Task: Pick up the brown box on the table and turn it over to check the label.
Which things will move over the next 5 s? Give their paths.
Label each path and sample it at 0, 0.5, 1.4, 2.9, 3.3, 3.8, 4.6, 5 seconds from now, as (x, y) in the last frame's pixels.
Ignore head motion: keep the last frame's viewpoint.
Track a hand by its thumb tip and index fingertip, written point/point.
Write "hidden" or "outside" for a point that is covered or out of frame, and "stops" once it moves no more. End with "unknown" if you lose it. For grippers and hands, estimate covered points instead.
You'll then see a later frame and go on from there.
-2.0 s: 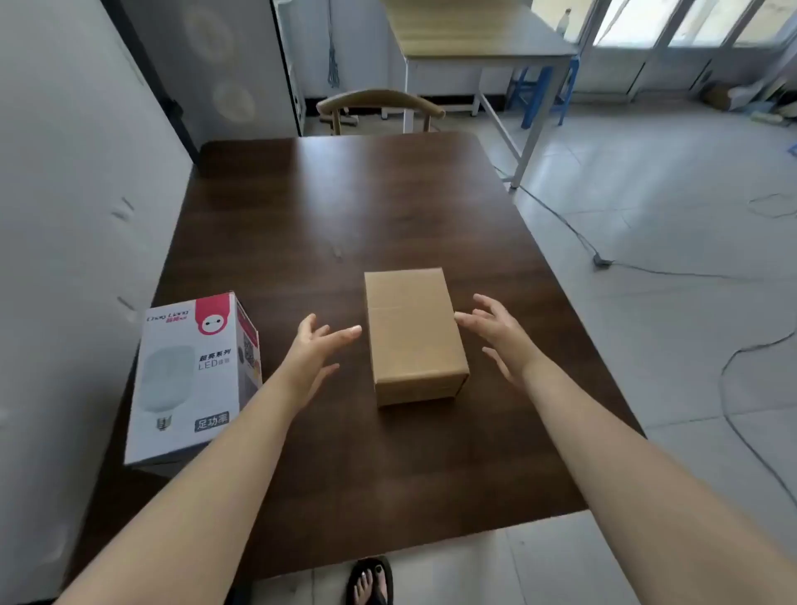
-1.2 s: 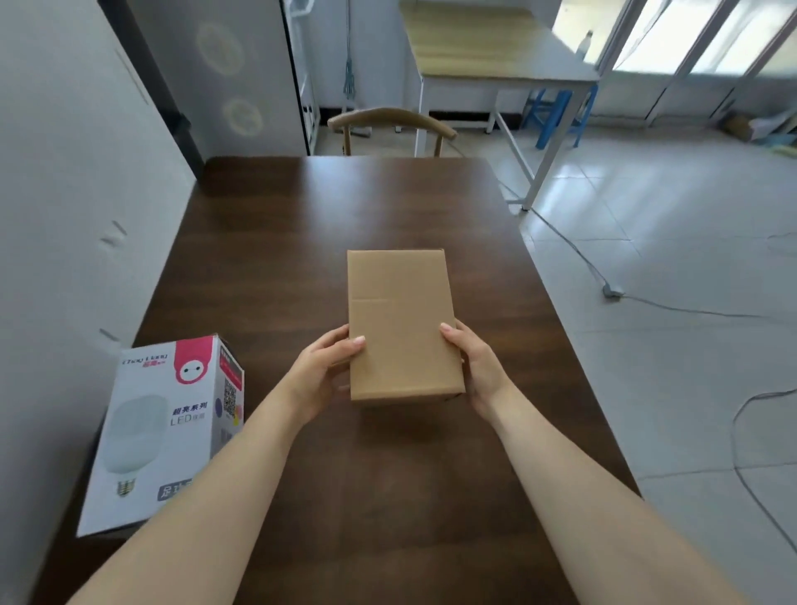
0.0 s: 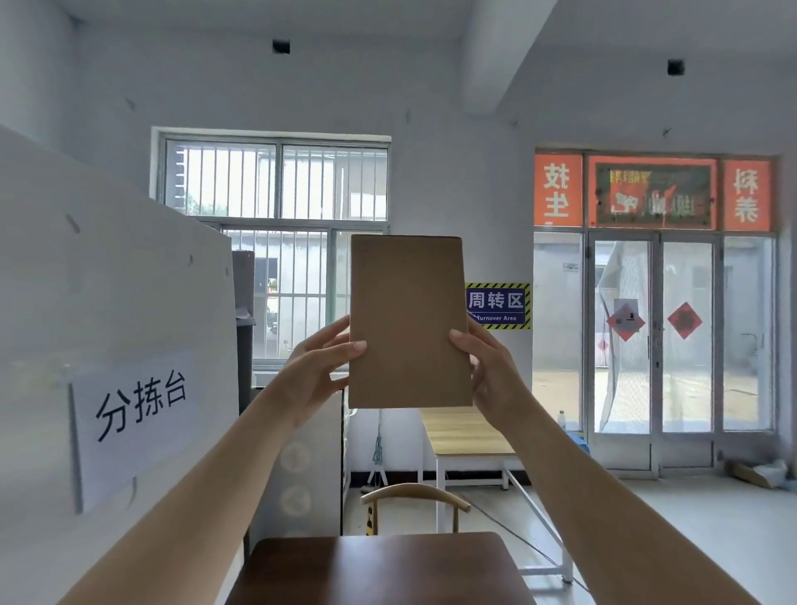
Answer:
brown cardboard box: (408, 322) (383, 352) (402, 367) (371, 394) (381, 406) (386, 367) (363, 370) (354, 395)
left hand: (368, 353)/(370, 317) (411, 359)/(339, 320) (377, 362)/(359, 327) (337, 322)/(316, 305) (335, 329)/(335, 311) (332, 387)/(311, 318) (318, 393)/(309, 332) (317, 392)/(325, 330)
right hand: (444, 337)/(438, 310) (390, 371)/(427, 332) (426, 393)/(413, 363) (414, 383)/(440, 342) (415, 397)/(411, 362) (423, 362)/(423, 340) (401, 375)/(408, 336) (406, 388)/(424, 351)

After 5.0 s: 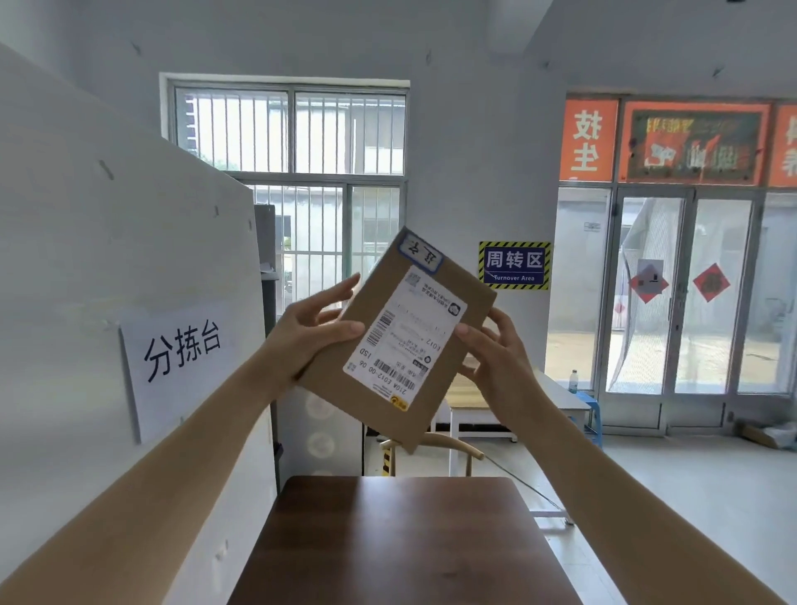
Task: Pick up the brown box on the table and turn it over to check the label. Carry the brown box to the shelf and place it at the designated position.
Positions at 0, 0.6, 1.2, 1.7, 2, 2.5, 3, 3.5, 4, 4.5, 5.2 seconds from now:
brown cardboard box: (398, 339) (400, 357) (417, 319) (404, 339) (415, 373) (417, 349) (413, 340) (325, 337) (6, 392) hidden hidden
left hand: (366, 335)/(364, 278) (370, 325)/(380, 283) (370, 345)/(351, 315) (344, 331)/(351, 290) (367, 327)/(384, 297) (347, 293)/(330, 271) (373, 352)/(363, 309) (277, 351)/(268, 303) outside unknown
right hand: (449, 334)/(463, 300) (478, 325)/(461, 300) (484, 334)/(489, 318) (497, 351)/(488, 309) (466, 363)/(445, 320) (463, 353)/(451, 319) (459, 345)/(448, 321) (371, 343)/(362, 317) (133, 379)/(100, 342) unknown

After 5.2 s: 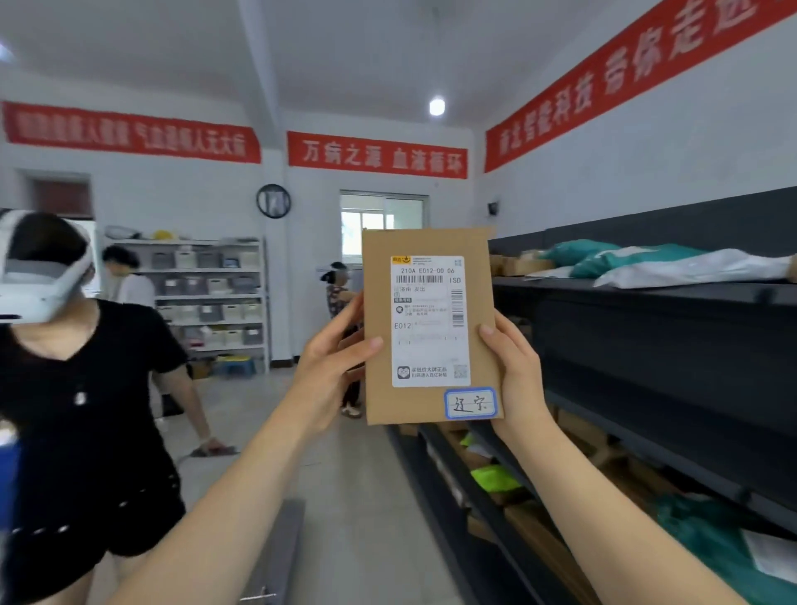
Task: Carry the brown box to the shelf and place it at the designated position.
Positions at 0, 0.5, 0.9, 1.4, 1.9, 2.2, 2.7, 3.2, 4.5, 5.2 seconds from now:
brown cardboard box: (431, 326) (438, 322) (467, 318) (417, 308) (413, 298) (415, 293) (391, 294) (367, 292) (342, 288) (349, 289)
left hand: (383, 344)/(373, 293) (409, 342)/(382, 296) (447, 335)/(418, 293) (394, 319)/(380, 288) (396, 307)/(385, 284) (404, 299)/(391, 281) (378, 300)/(370, 284) (358, 294)/(350, 283) (332, 291)/(328, 281) (341, 290)/(340, 282)
right hand: (477, 330)/(472, 310) (479, 322)/(464, 307) (503, 319)/(485, 305) (447, 310)/(439, 299) (435, 300)/(430, 292) (434, 295)/(430, 287) (407, 296)/(405, 289) (381, 294)/(380, 288) (353, 288)/(351, 285) (358, 290)/(359, 288)

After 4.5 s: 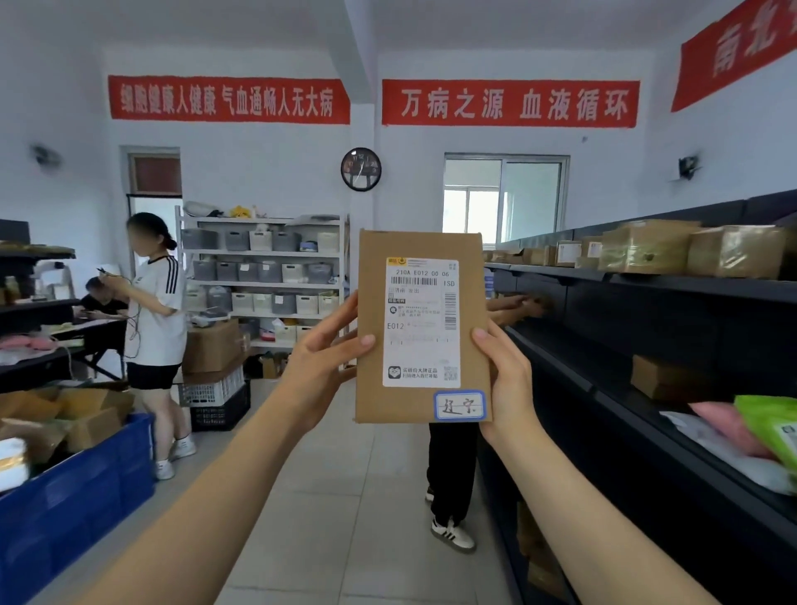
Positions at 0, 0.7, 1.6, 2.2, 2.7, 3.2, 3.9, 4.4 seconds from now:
brown cardboard box: (422, 327) (455, 311) (597, 343) (589, 491) (583, 560) outside outside outside
left hand: (376, 346)/(369, 293) (425, 314)/(425, 288) (571, 343)/(595, 323) (561, 470)/(599, 464) (557, 516)/(587, 523) (678, 573)/(700, 588) outside outside
right hand: (470, 333)/(464, 313) (477, 314)/(480, 306) (620, 356)/(654, 361) (602, 516)/(642, 542) (606, 595)/outside outside outside outside

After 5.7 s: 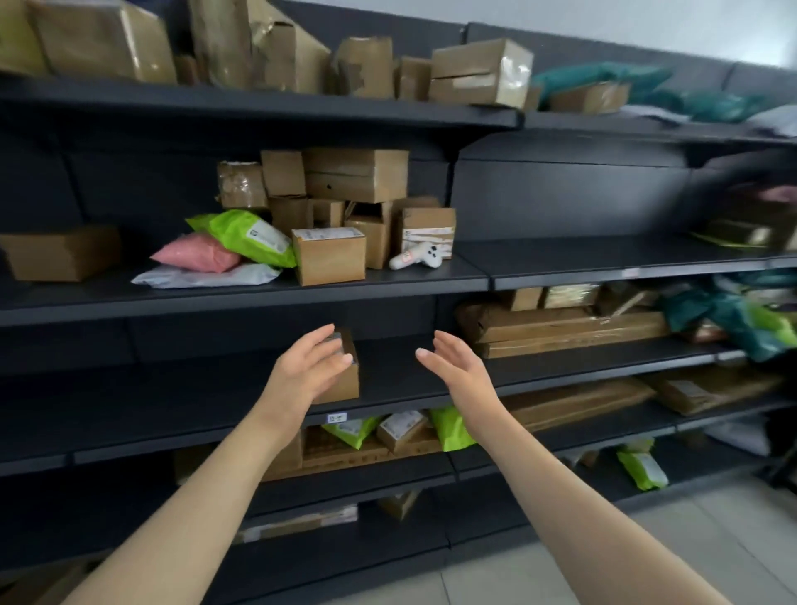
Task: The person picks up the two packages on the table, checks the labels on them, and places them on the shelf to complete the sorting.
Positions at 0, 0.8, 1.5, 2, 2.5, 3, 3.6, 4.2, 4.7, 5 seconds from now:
left hand: (357, 356)/(341, 322) (769, 413)/(783, 360) outside outside outside outside outside outside outside outside
right hand: (414, 352)/(431, 329) outside outside outside outside outside outside outside outside outside

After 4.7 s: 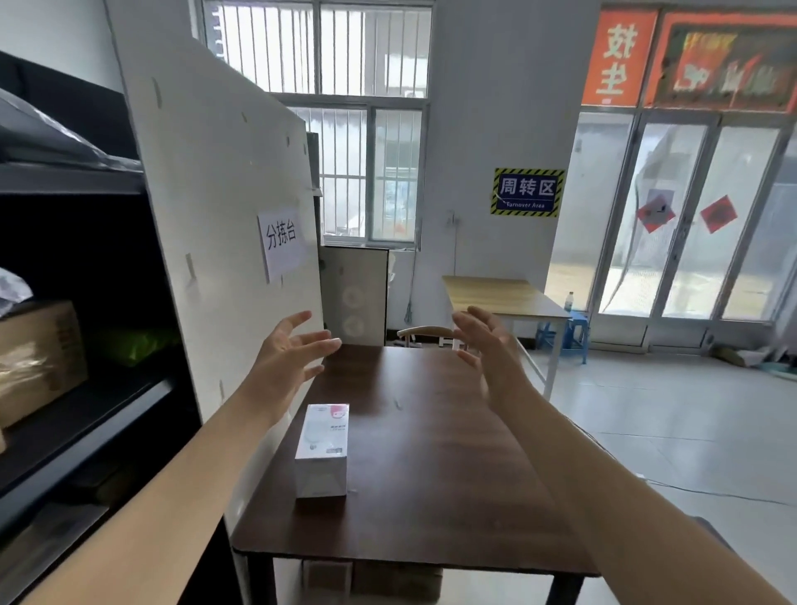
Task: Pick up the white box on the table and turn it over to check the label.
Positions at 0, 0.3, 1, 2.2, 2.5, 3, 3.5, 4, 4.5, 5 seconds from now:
white LED bulb box: (323, 449) (323, 449) (323, 449) (326, 442) (348, 419) (389, 324) (406, 236) (397, 229) (387, 226) (396, 227)
left hand: (345, 345)/(318, 310) (340, 304)/(326, 280) (353, 338)/(343, 332) (313, 424)/(325, 431) (332, 402)/(341, 409) (375, 307)/(380, 309) (389, 225)/(394, 217) (382, 219)/(384, 208) (374, 218)/(387, 217) (379, 215)/(386, 216)
right hand: (449, 318)/(460, 308) (422, 289)/(438, 287) (405, 321)/(413, 325) (342, 422)/(340, 426) (359, 400)/(357, 405) (398, 317)/(396, 314) (419, 227)/(417, 219) (411, 217)/(409, 208) (414, 219)/(415, 219) (426, 226)/(416, 230)

